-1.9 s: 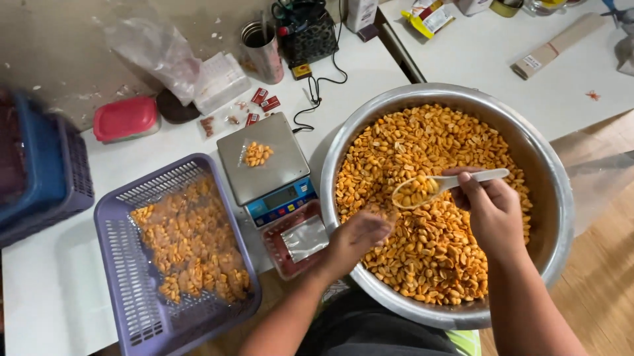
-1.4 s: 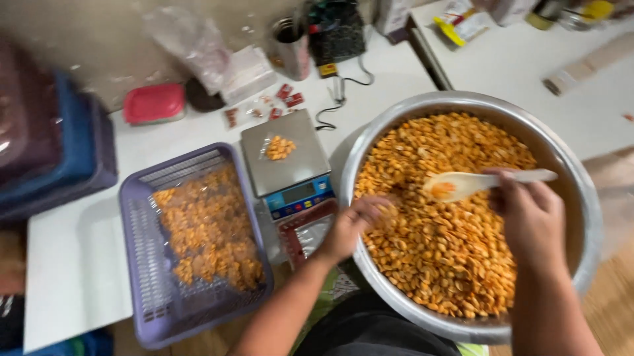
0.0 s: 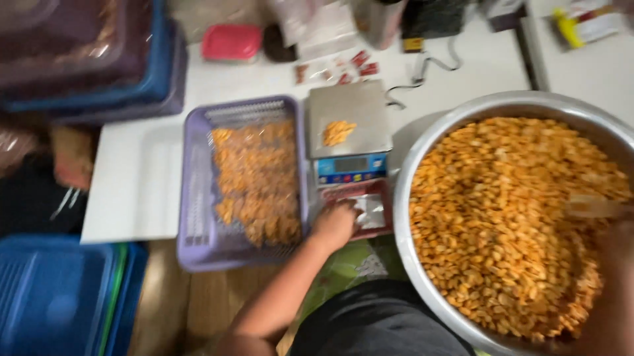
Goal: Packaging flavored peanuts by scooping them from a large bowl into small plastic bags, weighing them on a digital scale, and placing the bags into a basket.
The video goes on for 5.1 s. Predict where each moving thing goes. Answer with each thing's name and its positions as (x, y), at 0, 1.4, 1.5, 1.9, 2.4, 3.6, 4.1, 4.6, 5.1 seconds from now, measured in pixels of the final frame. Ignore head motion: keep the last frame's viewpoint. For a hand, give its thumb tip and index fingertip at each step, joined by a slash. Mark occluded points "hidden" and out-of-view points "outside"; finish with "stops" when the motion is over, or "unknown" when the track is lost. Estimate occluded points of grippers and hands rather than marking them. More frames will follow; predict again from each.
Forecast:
white plastic spoon: (599, 207) (603, 220) (621, 226) (569, 235) (577, 232) (578, 208) (617, 227) (561, 217) (580, 214)
small clear peanut bag: (338, 133) (338, 133) (338, 133) (348, 147) (474, 241) (239, 241) stops
small clear peanut bag: hidden (450, 172) (409, 118) (342, 128) stops
small clear peanut bag: hidden hidden hidden hidden hidden hidden hidden (467, 227) (445, 223)
left hand: (356, 215)/(355, 211) (439, 172)/(446, 171) (404, 125)/(409, 126) (359, 150)/(349, 138) (467, 259)/(477, 230) (349, 219)/(352, 213) (357, 210)/(364, 205) (467, 244)/(462, 236) (437, 214)/(449, 217)
right hand: (617, 220)/(617, 236) (633, 240)/(619, 226) outside (596, 237)/(576, 231) (609, 233)/(586, 226) (584, 217)/(567, 212) (631, 223)/(617, 219) (591, 220)/(566, 211) (616, 214)/(598, 204)

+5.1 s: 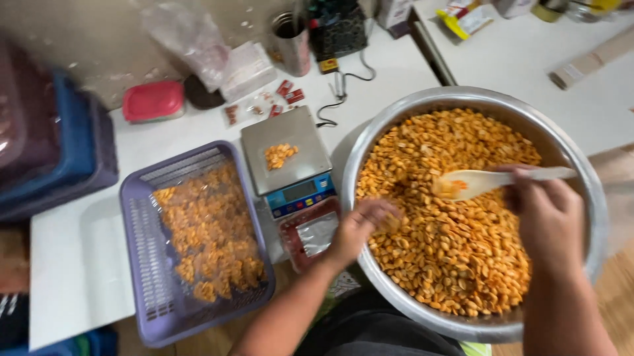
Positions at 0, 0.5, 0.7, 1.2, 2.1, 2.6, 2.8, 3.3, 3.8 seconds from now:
white plastic spoon: (493, 180) (511, 190) (508, 191) (488, 194) (492, 196) (493, 194) (507, 193) (518, 199) (528, 203)
small clear peanut bag: (280, 155) (305, 137) (342, 169) (422, 232) (274, 146) (274, 146) (274, 146) (278, 130) (390, 220)
small clear peanut bag: (386, 220) (291, 152) (287, 165) (287, 165) (309, 165) (424, 232) (404, 231) (333, 191) (272, 157)
left hand: (381, 212)/(391, 212) (305, 143)/(291, 126) (330, 162)/(331, 154) (436, 246)/(439, 237) (291, 164)/(293, 158) (432, 252)/(433, 208) (399, 222)/(410, 216) (307, 151)/(281, 130) (387, 201)/(394, 194)
right hand: (518, 172)/(504, 167) (538, 184)/(523, 180) (535, 184)/(516, 182) (515, 187)/(495, 185) (511, 190)/(494, 190) (522, 188)/(503, 185) (532, 187)/(517, 183) (544, 193)/(528, 190) (555, 196)/(540, 193)

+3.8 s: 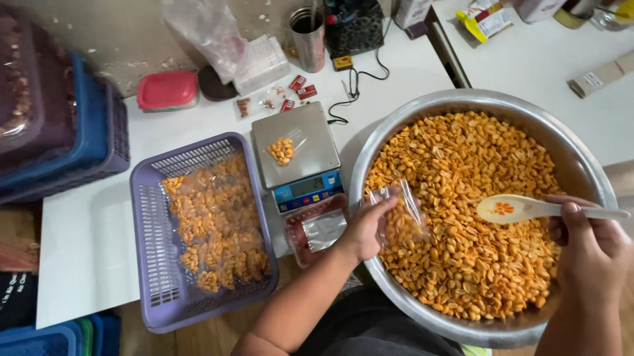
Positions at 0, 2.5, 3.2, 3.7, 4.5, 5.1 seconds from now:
white plastic spoon: (540, 209) hidden (496, 198) (545, 175) (526, 199) (497, 200)
small clear peanut bag: hidden hidden (407, 232) (413, 212) (307, 151) (307, 151)
left hand: (396, 200)/(403, 193) (323, 235)/(329, 230) (409, 231)/(411, 229) (402, 204)/(418, 202) (316, 237)/(321, 232) (406, 234)/(409, 227)
right hand: (568, 203)/(553, 200) (551, 187)/(552, 197) (527, 191)/(504, 190) (562, 182)/(543, 183) (551, 192)/(531, 191) (520, 194)/(497, 192)

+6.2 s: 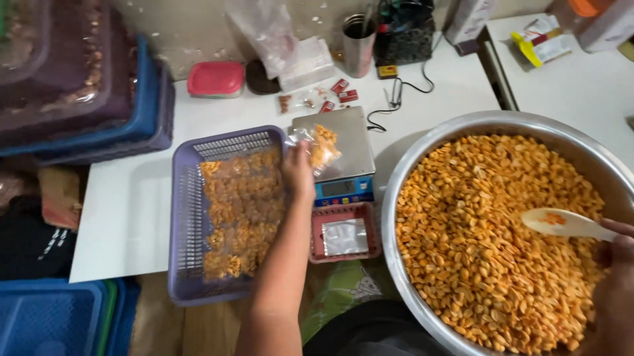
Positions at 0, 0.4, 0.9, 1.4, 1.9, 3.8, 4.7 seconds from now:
white plastic spoon: (577, 225) (601, 219) (564, 235) (550, 227) (545, 213) (580, 237) (546, 228)
small clear peanut bag: (317, 148) (262, 156) stops
small clear peanut bag: (341, 138) (321, 138) (321, 138) (321, 138) (321, 138) (250, 157) (271, 161)
small clear peanut bag: hidden hidden (339, 230) (346, 198) (452, 238) (319, 147) (319, 147)
left hand: (303, 143)/(304, 144) (288, 141)/(269, 140) (340, 240)/(344, 235) (340, 200)/(356, 192) (452, 240)/(448, 237) (292, 165)/(291, 159) (331, 205)/(345, 200)
right hand: (627, 233)/(602, 226) (627, 217)/(617, 215) (581, 229)/(567, 231) (578, 224)/(555, 219) (572, 212)/(548, 205) (602, 247)/(586, 241) (574, 227)/(553, 221)

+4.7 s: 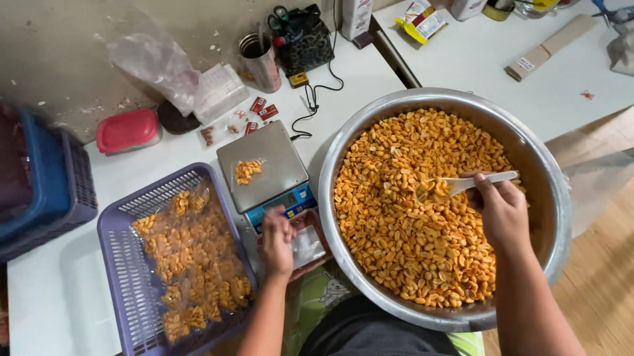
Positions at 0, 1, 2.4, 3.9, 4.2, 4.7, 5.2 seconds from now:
white plastic spoon: (461, 184) (470, 174) (440, 196) hidden (500, 183) (474, 183) (415, 206)
small clear peanut bag: (248, 170) (248, 170) (388, 226) (247, 161) stops
small clear peanut bag: (287, 223) (349, 214) (256, 176) (202, 195) stops
small clear peanut bag: hidden hidden hidden hidden (308, 241) (304, 229) (389, 220)
left hand: (274, 222)/(288, 213) (342, 209)/(352, 207) (401, 240)/(394, 199) (219, 198)/(206, 193) (305, 260)/(308, 247) (293, 220)/(300, 221) (398, 242)/(392, 215)
right hand: (480, 176)/(464, 176) (481, 176)/(472, 170) (460, 200)/(450, 189) unknown

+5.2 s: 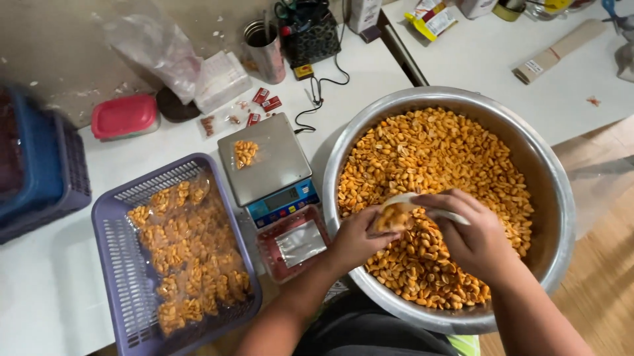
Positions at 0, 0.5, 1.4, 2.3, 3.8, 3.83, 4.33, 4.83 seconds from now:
white plastic spoon: (421, 204) (476, 190) (456, 190) (461, 193) (464, 193) (465, 192) (468, 195) (475, 193)
small clear peanut bag: (246, 152) (246, 152) (394, 231) (274, 149) (262, 168) (262, 168) (262, 168) (321, 177)
small clear peanut bag: (392, 218) (265, 167) (255, 166) hidden (408, 222) (408, 221) (246, 146) (248, 150)
left hand: (400, 239)/(394, 212) (272, 171)/(275, 161) (397, 247)/(400, 206) (274, 150)/(259, 136) (408, 246)/(409, 201) (409, 246)/(409, 200) (263, 147)/(265, 142) (330, 184)/(334, 174)
right hand: (443, 209)/(421, 202) (490, 183)/(477, 185) (480, 183)/(463, 181) (478, 190)/(466, 188) (488, 195)/(476, 187) (488, 195)/(476, 186) (489, 190)/(478, 187) (497, 187)/(481, 186)

